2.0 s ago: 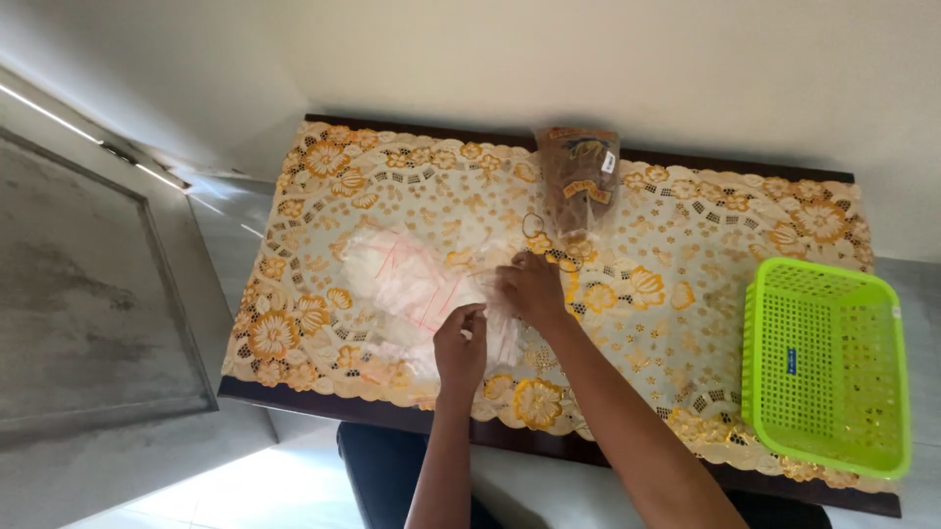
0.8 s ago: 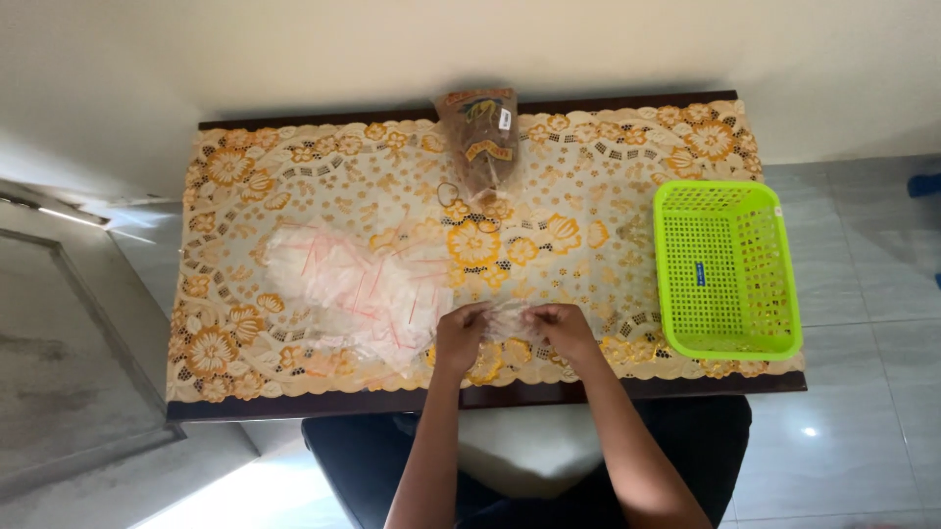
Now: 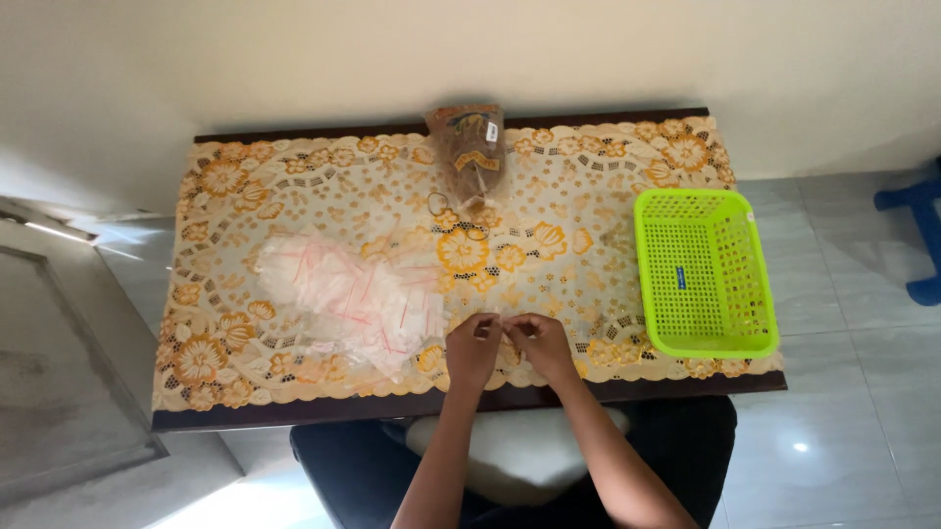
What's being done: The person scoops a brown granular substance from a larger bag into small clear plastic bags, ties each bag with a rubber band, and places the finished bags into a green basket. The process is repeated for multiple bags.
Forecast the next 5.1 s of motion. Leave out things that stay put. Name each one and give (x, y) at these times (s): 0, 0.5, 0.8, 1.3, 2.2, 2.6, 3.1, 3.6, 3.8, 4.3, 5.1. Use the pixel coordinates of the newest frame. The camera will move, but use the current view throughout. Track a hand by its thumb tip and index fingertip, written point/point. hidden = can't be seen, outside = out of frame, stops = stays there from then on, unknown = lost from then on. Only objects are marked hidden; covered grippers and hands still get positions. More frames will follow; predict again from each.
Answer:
small clear zip bag: (501, 332) (491, 317) (484, 304) (486, 309) (489, 320) (511, 321) (520, 328) (520, 328) (521, 332) (524, 339) (515, 330)
brown rubber band: hidden hidden (476, 229) (473, 234) (533, 281) (524, 311) (524, 311) (524, 312) (529, 311) (536, 311) (537, 313)
left hand: (497, 323)/(497, 318) (496, 314)/(484, 279) (472, 288)/(471, 289) (482, 295)/(480, 296) (483, 296)/(486, 299) (500, 294)/(508, 301) (515, 301)/(505, 283) (513, 315)/(519, 318) (511, 326)/(512, 328) (513, 335)/(509, 339) (534, 346)/(517, 305)
right hand: (504, 326)/(505, 319) (503, 309)/(497, 316) (492, 240)/(487, 231) (478, 223)/(483, 222) (533, 287)/(534, 274) (531, 316)/(523, 314) (532, 322)/(527, 320) (522, 326)/(519, 325) (533, 322)/(530, 321) stops

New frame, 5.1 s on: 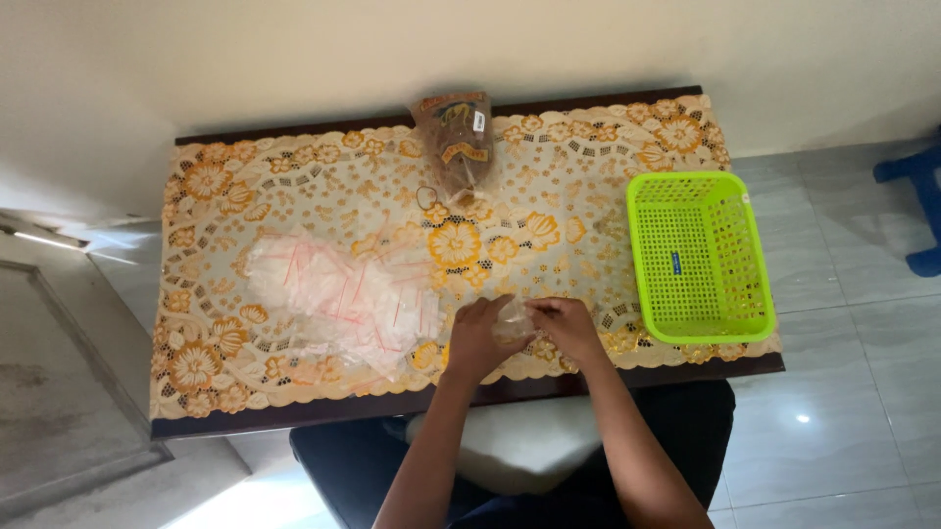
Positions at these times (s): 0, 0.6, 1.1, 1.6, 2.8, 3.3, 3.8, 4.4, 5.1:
left hand: (530, 337)/(512, 296) (530, 335)/(498, 293) (530, 334)/(505, 297) (533, 337)/(513, 297) (538, 335)/(522, 299) (535, 337)/(520, 302) (504, 304)/(473, 289) (525, 323)/(520, 322) (523, 320)/(514, 321)
right hand: (529, 311)/(525, 307) (543, 298)/(540, 292) (537, 306)/(535, 299) (523, 312)/(522, 308) (522, 318)/(519, 312) (531, 324)/(516, 314) (533, 311)/(518, 310) (523, 322)/(523, 320) (538, 320)/(527, 313)

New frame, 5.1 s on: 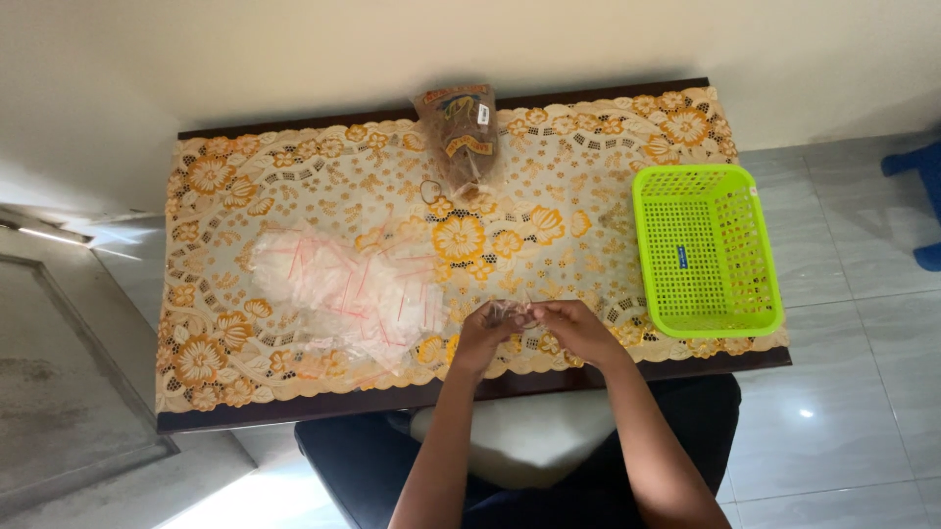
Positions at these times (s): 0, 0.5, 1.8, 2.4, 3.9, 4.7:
small clear zip bag: (515, 317) (513, 318) (513, 336) (509, 328) (521, 337) (520, 328)
left hand: (528, 315)/(519, 316) (521, 316)/(514, 308) (504, 291)/(546, 312) (496, 277)/(549, 286) (507, 294)/(550, 310) (502, 287)/(545, 287)
right hand: (543, 315)/(531, 308) (537, 313)/(530, 303) (527, 303)/(517, 328) (521, 324)/(527, 313) (533, 310)/(535, 306) (523, 318)/(524, 295)

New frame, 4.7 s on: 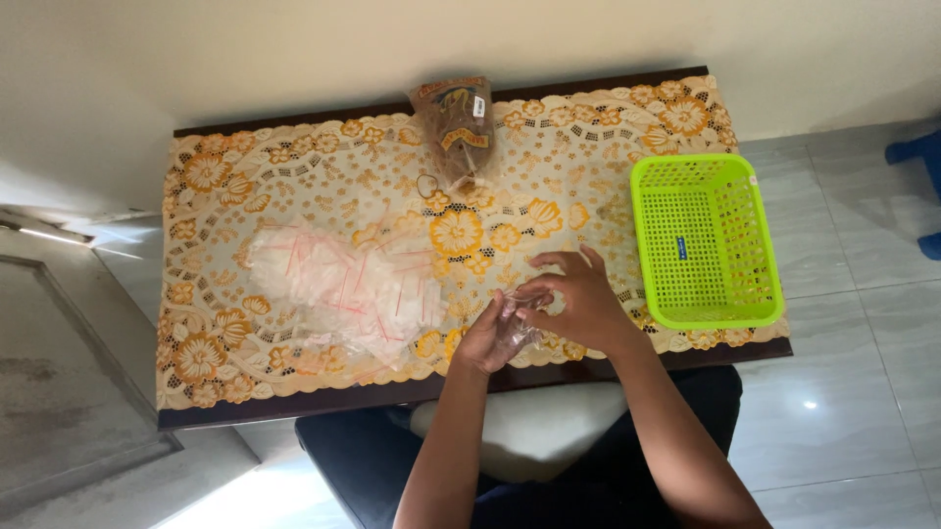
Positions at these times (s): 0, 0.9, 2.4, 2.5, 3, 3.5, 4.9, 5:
small clear zip bag: (518, 323) (525, 328) (518, 326) (519, 328) (510, 324) (481, 308) (474, 291) (474, 291)
left hand: (499, 282)/(542, 282) (502, 284)/(543, 282) (491, 278)/(549, 289) (495, 280)/(550, 290) (489, 282)/(539, 288) (450, 280)/(498, 277) (447, 261)/(491, 259) (446, 261)/(490, 259)
right hand: (520, 313)/(521, 290) (516, 325)/(524, 299) (522, 318)/(528, 312) (518, 324)/(524, 318) (504, 322)/(508, 315) (476, 202)/(473, 185) (472, 183)/(478, 184) (475, 185)/(481, 186)

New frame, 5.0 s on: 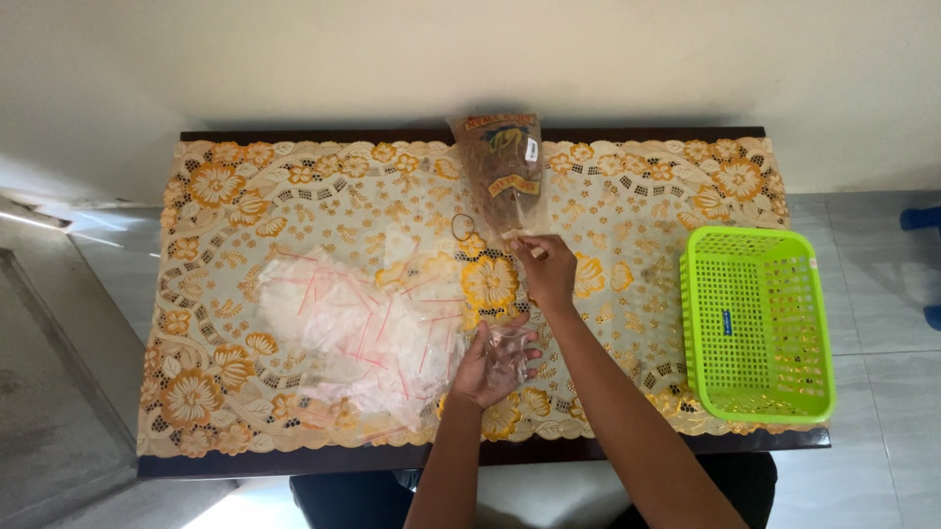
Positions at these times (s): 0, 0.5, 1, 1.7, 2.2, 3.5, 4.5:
small clear zip bag: (507, 354) (506, 354) (510, 367) (559, 416) (569, 425) (566, 421) (563, 417)
brown rubber band: (515, 241) (538, 268) (555, 314) (573, 396) (569, 411) hidden hidden
brown rubber band: hidden (526, 264) (535, 289) stops
left hand: (480, 320)/(524, 318) (480, 318)/(524, 315) (484, 333)/(530, 328) (534, 384)/(583, 387) (548, 389)/(592, 391) (529, 362)/(586, 370) (523, 353)/(590, 366)
right hand: (520, 240)/(523, 239) (540, 270)/(545, 265) (559, 317)/(561, 309) (588, 390)/(578, 387) (581, 408)/(572, 399) (570, 422)/(570, 389) (572, 408)/(565, 407)

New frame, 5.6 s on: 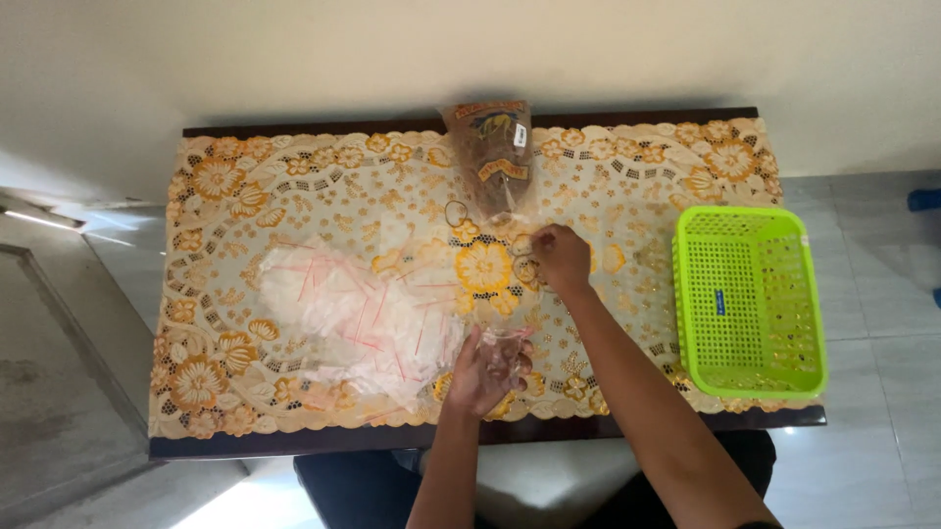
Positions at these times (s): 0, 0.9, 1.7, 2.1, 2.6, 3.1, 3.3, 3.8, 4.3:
small clear zip bag: (503, 357) (507, 356) (529, 372) (527, 373) (535, 378) (529, 375) (531, 375) (530, 384) (537, 387)
brown rubber band: (523, 244) (522, 265) (540, 330) (545, 348) (550, 351) (557, 354) (553, 361) (542, 371) hidden
brown rubber band: (526, 269) (522, 269) (538, 328) (542, 344) (548, 347) (554, 350) (550, 356) (539, 366) hidden
left hand: (472, 319)/(511, 352) (478, 324)/(534, 332) (504, 347)/(556, 343) (502, 344)/(550, 345) (514, 349)/(561, 344) (511, 348)/(558, 349) (512, 349)/(552, 352) (510, 351)/(552, 347) (525, 359)/(559, 366)
right hand: (533, 242)/(535, 240) (529, 261)/(526, 258) (541, 319)/(542, 313) (540, 336)/(544, 332) (552, 348)/(545, 350) (549, 336)/(538, 334) (549, 342)/(538, 341) (545, 362)/(536, 361) (547, 369)/(547, 366)

